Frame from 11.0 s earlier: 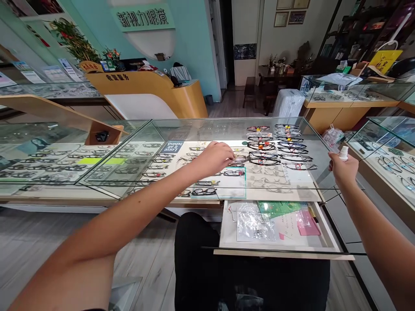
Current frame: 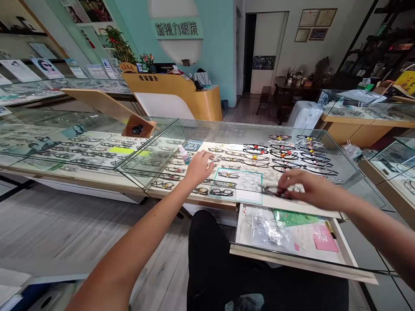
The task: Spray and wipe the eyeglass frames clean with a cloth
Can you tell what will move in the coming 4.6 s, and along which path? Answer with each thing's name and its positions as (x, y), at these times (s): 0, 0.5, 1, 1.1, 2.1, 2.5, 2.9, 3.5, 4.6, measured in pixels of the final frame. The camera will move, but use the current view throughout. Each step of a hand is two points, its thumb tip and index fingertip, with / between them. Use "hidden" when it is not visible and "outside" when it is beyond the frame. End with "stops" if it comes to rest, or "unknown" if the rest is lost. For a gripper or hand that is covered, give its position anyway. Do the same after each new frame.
beige cleaning cloth: (209, 168) (207, 177) (229, 184) (228, 185) (260, 185) (265, 191) (215, 183) (216, 184) (216, 181)
dark red-black eyeglasses: (276, 191) (254, 138) stops
shallow wooden drawer: (295, 237) (295, 237) (295, 237) (295, 237) (295, 237) (295, 237) (295, 237) (291, 226) (295, 213)
left hand: (210, 162)/(211, 159) (217, 160)/(214, 163) (236, 164)/(231, 168) (235, 166)/(232, 164) (270, 197)/(264, 176) (275, 207)/(266, 175) (224, 186)/(219, 167) (224, 180)/(218, 164) (223, 179)/(217, 163)
right hand: (281, 193)/(278, 196) (258, 137)/(255, 139) (253, 142)/(254, 141) (253, 142)/(255, 141) (260, 139)/(259, 140) (265, 146)/(264, 148) (254, 232)/(252, 227) (268, 231)/(276, 201) (274, 198)/(270, 182)

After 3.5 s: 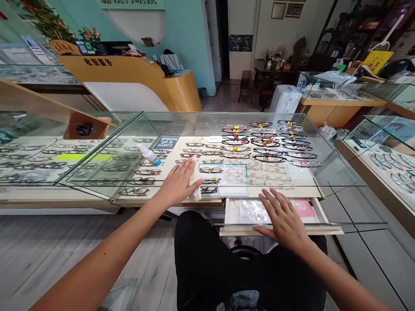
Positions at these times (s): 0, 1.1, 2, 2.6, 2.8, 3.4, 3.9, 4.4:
beige cleaning cloth: (195, 183) (194, 179) (186, 172) stops
shallow wooden drawer: (277, 214) (279, 203) (279, 203) (277, 204) (278, 203) (276, 200) (271, 204) (265, 204)
left hand: (203, 178)/(194, 160) (202, 176)/(194, 159) (236, 207)/(229, 209) (239, 205)/(237, 209) (239, 203)/(236, 209) (237, 200)/(237, 205) (239, 198)/(237, 205) (262, 237)/(256, 239)
right hand: (253, 225)/(259, 194) (258, 189)/(253, 173) (259, 188)/(253, 173) (256, 189)/(253, 173) (257, 186)/(254, 173) (258, 185)/(254, 173) (287, 173)/(283, 167) (311, 163)/(306, 163)

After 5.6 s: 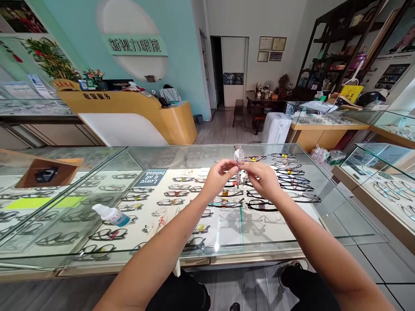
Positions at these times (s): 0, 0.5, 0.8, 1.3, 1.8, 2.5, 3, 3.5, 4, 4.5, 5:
small white spray bottle: (112, 216) (112, 216) (112, 216) (112, 216) (112, 216) (112, 216) (112, 216) (109, 206) (223, 150) (219, 165) (226, 168)
clear pink thin-rimmed eyeglasses: (239, 164) (236, 165) (240, 170) (238, 175) (252, 159) (258, 158) (275, 164) (283, 164) (281, 148) (252, 160) (241, 170)
left hand: (239, 167)/(236, 165) (241, 169)/(235, 166) (243, 172)/(237, 168) (221, 158)/(223, 159) (241, 176)/(246, 174) (245, 176)/(244, 176) (184, 177)/(181, 161) (137, 189)/(119, 195) (231, 153)/(222, 151) (212, 148)/(223, 171) (233, 161)/(227, 174)
right hand: (249, 173)/(235, 169) (244, 171)/(244, 169) (242, 172)/(244, 174) (244, 182)/(248, 184) (257, 164)/(257, 166) (260, 167)/(260, 166) (287, 155)/(280, 158) (290, 155)/(288, 154) (271, 154)/(273, 156) (252, 166)/(253, 167) (244, 176)/(244, 177)

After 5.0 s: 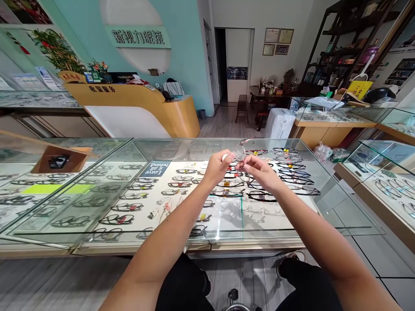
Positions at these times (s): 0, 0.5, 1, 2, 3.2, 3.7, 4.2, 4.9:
small white spray bottle: (228, 158) (236, 165) (194, 142) (194, 152) (196, 156) stops
beige cleaning cloth: (163, 212) (163, 212) (163, 212) (163, 212) (163, 212) (163, 212) (163, 212) (171, 229)
clear pink thin-rimmed eyeglasses: (243, 158) (254, 148) (259, 147) (262, 146) stops
left hand: (235, 151)/(229, 164) (247, 161)/(235, 170) (202, 143)/(200, 144) (201, 153)/(197, 152) unknown
right hand: (245, 165)/(245, 167) (257, 152)/(257, 156) (263, 148)/(260, 150) (267, 147)/(263, 148) stops

